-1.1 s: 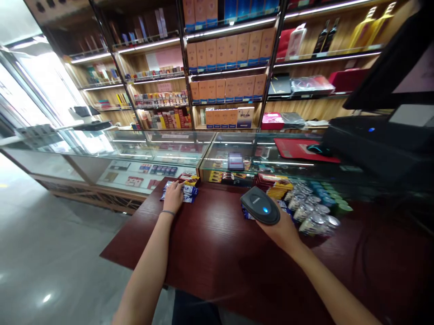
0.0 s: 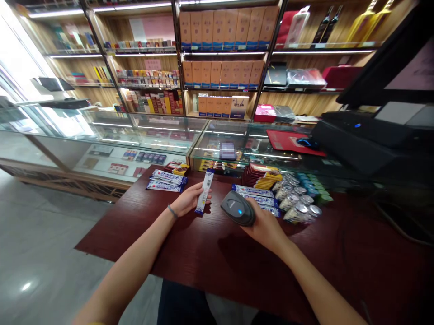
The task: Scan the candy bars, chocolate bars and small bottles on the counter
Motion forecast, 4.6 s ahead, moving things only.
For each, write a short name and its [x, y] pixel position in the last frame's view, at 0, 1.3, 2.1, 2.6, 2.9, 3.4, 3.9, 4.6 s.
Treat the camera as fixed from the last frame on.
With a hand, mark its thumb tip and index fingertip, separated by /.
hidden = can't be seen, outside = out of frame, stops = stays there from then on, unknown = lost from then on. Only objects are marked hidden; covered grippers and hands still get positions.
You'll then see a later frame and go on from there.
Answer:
dark gray barcode scanner: [238, 209] hidden [261, 195] [234, 211] [236, 210] [238, 209] [234, 209] [263, 191]
blue and white candy bar: [204, 193] [265, 193] hidden hidden hidden hidden hidden hidden
blue and white candy bar: [163, 187] [163, 187] [163, 187] [170, 188] [171, 189] [188, 188] [198, 196] [214, 179]
left hand: [206, 189]/[210, 183] [252, 195]/[261, 194] [196, 183]/[199, 178] [167, 190]/[170, 185] [170, 192]/[171, 188] [186, 191]/[188, 189] [199, 187]/[201, 192] [213, 187]/[213, 180]

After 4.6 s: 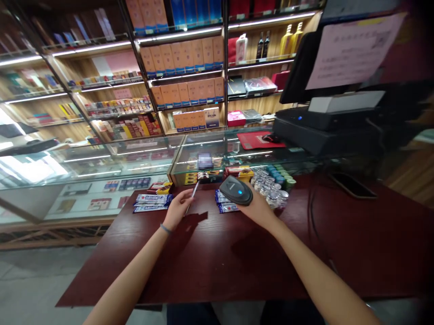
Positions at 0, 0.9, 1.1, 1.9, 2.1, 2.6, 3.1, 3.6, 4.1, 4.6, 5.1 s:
dark gray barcode scanner: [236, 190] [272, 174] [266, 176] [218, 210] [215, 215] [221, 208] [217, 214] [228, 198] [262, 178] [268, 176] [245, 186]
blue and white candy bar: [195, 190] [246, 206] [245, 208] hidden hidden hidden hidden hidden hidden hidden hidden
blue and white candy bar: hidden hidden hidden [157, 199] [157, 201] [165, 192] [182, 203] [183, 193] [237, 193] [246, 192] hidden
left hand: [195, 198]/[195, 192] [242, 205]/[247, 202] [230, 199]/[235, 195] [154, 205]/[156, 194] [154, 206]/[158, 198] [167, 198]/[168, 197] [186, 204]/[185, 202] [185, 196]/[185, 189] [230, 198]/[232, 193] [237, 200]/[241, 195] [190, 193]/[192, 187]
right hand: [235, 203]/[237, 189] [264, 184]/[268, 173] [258, 187]/[261, 177] [221, 218]/[215, 205] [220, 222]/[214, 215] [223, 219]/[218, 205] [219, 223]/[217, 210] [229, 210]/[229, 195] [257, 189]/[261, 174] [262, 186]/[267, 174] [241, 197]/[243, 184]

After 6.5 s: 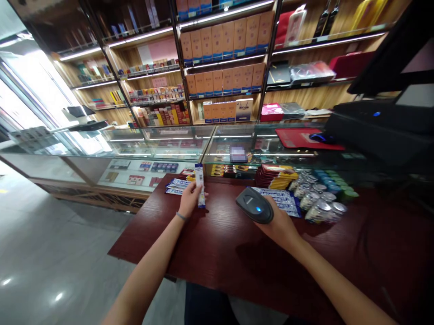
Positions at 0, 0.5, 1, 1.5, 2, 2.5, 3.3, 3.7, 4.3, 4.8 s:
dark gray barcode scanner: [255, 205] [250, 212] [258, 203] [297, 186] [354, 179] [354, 180] [270, 193] [248, 209] [251, 209] [256, 205]
blue and white candy bar: [200, 185] [212, 194] [207, 185] [235, 171] [281, 193] [283, 193] hidden hidden hidden hidden
left hand: [202, 185]/[202, 186] [216, 193]/[215, 194] [207, 187]/[209, 184] [233, 180]/[231, 176] [269, 196]/[274, 193] [271, 198]/[277, 196] [202, 184]/[205, 179] [184, 191]/[187, 184] [184, 192]/[188, 191] [195, 183]/[193, 183]
right hand: [255, 217]/[255, 200] [253, 223]/[250, 208] [259, 215]/[260, 200] [293, 199]/[299, 182] [340, 190]/[347, 180] [340, 191]/[348, 179] [268, 205]/[268, 189] [250, 220]/[248, 206] [252, 221]/[249, 203] [256, 217]/[255, 202]

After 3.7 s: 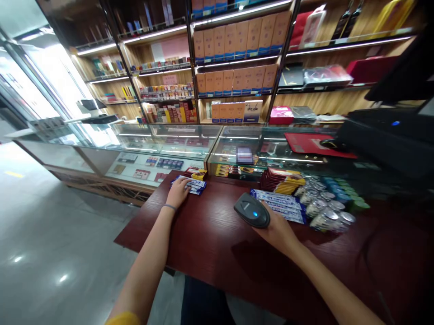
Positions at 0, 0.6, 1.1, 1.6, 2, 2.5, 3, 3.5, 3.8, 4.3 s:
dark gray barcode scanner: [252, 210] [255, 211] [260, 207] [257, 213] [263, 205] [312, 190] [355, 189] [355, 190] [343, 190] [288, 196]
blue and white candy bar: [191, 183] [191, 184] [200, 182] [216, 194] [212, 189] [251, 179] [285, 194] [285, 196] hidden hidden
left hand: [188, 188]/[192, 181] [189, 189]/[192, 188] [201, 181]/[198, 181] [218, 193]/[216, 191] [214, 187]/[211, 186] [243, 186]/[242, 182] [275, 194]/[277, 194] [276, 194]/[279, 194] [265, 189]/[269, 187] [215, 186]/[217, 183]
right hand: [253, 222]/[252, 207] [255, 223]/[253, 204] [260, 219]/[259, 204] [258, 225]/[257, 210] [264, 217]/[266, 203] [303, 202]/[312, 185] [338, 198]/[348, 187] [339, 199]/[348, 188] [328, 199]/[335, 187] [282, 206]/[285, 193]

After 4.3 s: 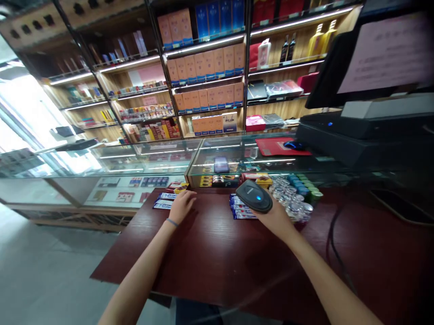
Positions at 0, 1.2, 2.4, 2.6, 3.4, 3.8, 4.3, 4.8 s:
dark gray barcode scanner: [254, 197] [234, 211] [231, 217] [232, 216] [281, 188] [302, 183] [301, 185] [284, 187]
blue and white candy bar: hidden [172, 192] [191, 205] [192, 205] [240, 191] [262, 196] [262, 197] [252, 196]
left hand: [194, 198]/[197, 195] [175, 197]/[177, 193] [201, 207]/[201, 205] [201, 207]/[202, 206] [228, 198]/[234, 193] [247, 200]/[254, 197] [248, 201]/[256, 197] [224, 196]/[233, 192]
right hand: [250, 207]/[252, 195] [233, 222]/[234, 207] [233, 227]/[231, 211] [234, 227]/[232, 212] [273, 198]/[279, 184] [291, 193]/[298, 186] [289, 194]/[294, 184] [274, 196]/[278, 187]

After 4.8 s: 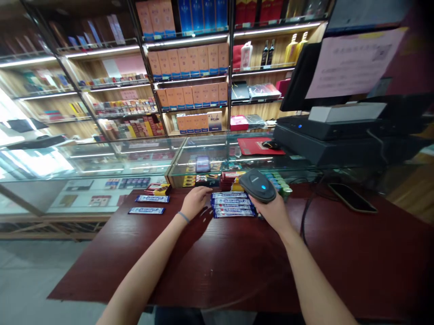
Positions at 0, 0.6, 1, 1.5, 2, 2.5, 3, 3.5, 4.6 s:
dark gray barcode scanner: [258, 186] [215, 204] [206, 216] [211, 213] [211, 211] [213, 208] [244, 190] [273, 182] [268, 183]
blue and white candy bar: [146, 210] [146, 210] [147, 211] [157, 198] [171, 205] [174, 202] [202, 193] [241, 212] [242, 216]
left hand: [205, 196]/[213, 191] [149, 207]/[154, 198] [145, 213]/[149, 207] [153, 203]/[156, 202] [173, 206]/[177, 202] [174, 207]/[179, 201] [196, 201]/[199, 194] [230, 215]/[236, 211] [231, 219]/[237, 213]
right hand: [248, 194]/[253, 185] [212, 216]/[213, 201] [207, 226]/[207, 214] [211, 225]/[211, 209] [212, 223]/[212, 206] [214, 220]/[214, 205] [238, 201]/[241, 185] [263, 192]/[267, 180] [259, 192]/[262, 185]

